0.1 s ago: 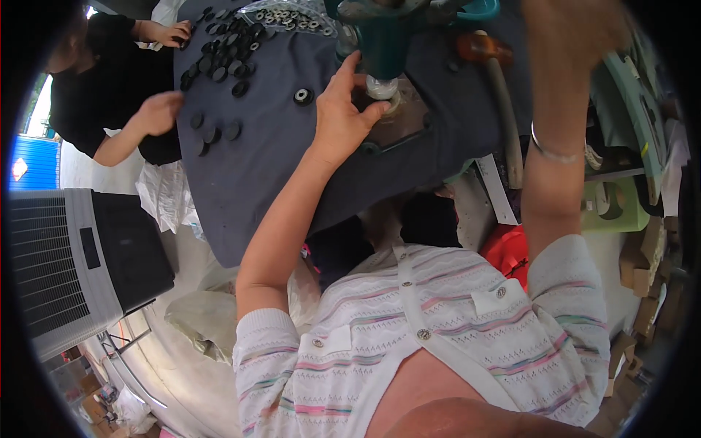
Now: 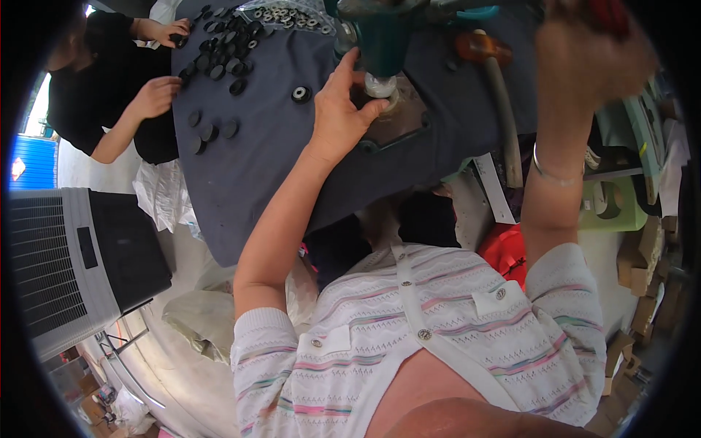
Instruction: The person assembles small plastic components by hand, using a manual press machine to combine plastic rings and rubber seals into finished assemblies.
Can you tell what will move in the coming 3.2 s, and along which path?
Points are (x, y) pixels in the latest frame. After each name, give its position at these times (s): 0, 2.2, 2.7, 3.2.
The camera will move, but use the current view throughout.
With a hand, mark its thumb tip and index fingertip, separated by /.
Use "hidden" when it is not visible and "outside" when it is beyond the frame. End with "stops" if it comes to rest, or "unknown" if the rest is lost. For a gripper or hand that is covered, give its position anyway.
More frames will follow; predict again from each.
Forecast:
black plastic disc assembly: (208, 132) (216, 124) (372, 99) (368, 98)
left hand: (381, 105)/(355, 51) (225, 130)/(206, 98) (382, 106)/(359, 45) (386, 107)/(349, 45)

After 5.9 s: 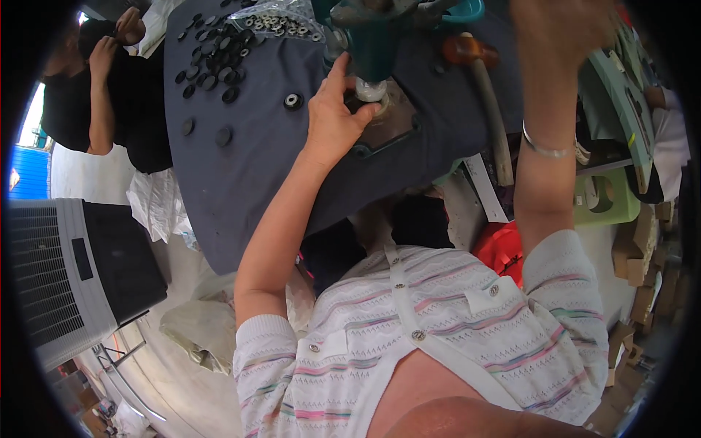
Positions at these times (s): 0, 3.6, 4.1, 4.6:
left hand: (376, 108)/(347, 55) (230, 67)/(227, 62) (256, 76)/(256, 75) (294, 106)/(295, 90)

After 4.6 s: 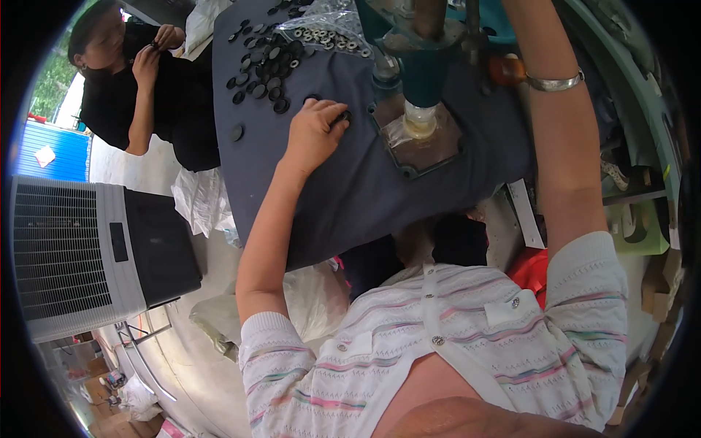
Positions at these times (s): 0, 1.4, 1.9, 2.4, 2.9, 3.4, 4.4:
black plastic cap: hidden hidden hidden hidden hidden (266, 156) (251, 141)
black plastic cap: hidden hidden hidden hidden hidden (267, 96) (250, 141)
left hand: (346, 121)/(347, 105) (95, 381)/(73, 351) unknown

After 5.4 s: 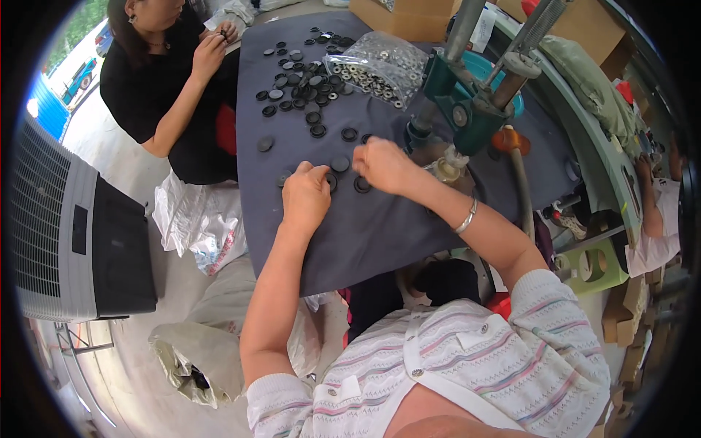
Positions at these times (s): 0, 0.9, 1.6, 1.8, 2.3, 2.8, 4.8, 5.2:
black plastic cap: (329, 181) (327, 185) (319, 170) (289, 149) (297, 143) (291, 146) stops
left hand: (323, 176)/(326, 168) (331, 189)/(326, 175) (325, 175)/(317, 162) (298, 150)/(288, 140) (300, 141)/(289, 134) (273, 149)/(267, 139) stops
right hand: (358, 164)/(358, 161) (334, 133)/(332, 125) (342, 153)/(343, 152) (353, 119)/(351, 120) (378, 83)/(374, 80) (359, 93)/(361, 90) (359, 91)/(360, 85) (366, 82)/(368, 81)

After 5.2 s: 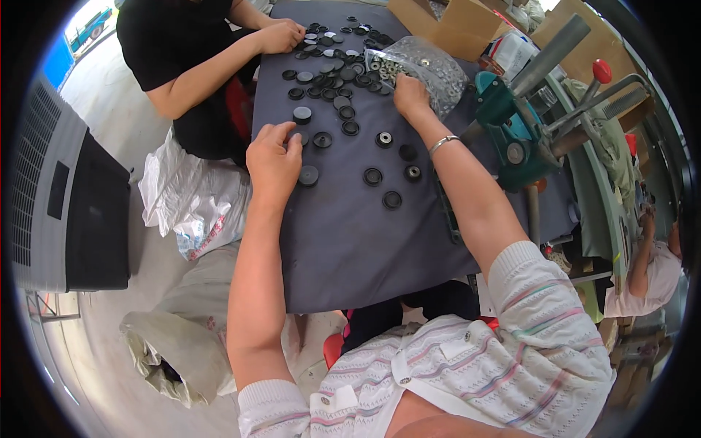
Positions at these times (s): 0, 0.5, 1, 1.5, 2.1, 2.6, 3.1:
small metal ring: hidden (348, 117) (351, 121) (360, 130) stops
right hand: (398, 87)/(400, 86) (351, 124)/(347, 114) (349, 128)/(347, 118) (403, 91)/(403, 90) (410, 96)/(407, 96) (421, 88)/(420, 87) (417, 110)/(416, 108)

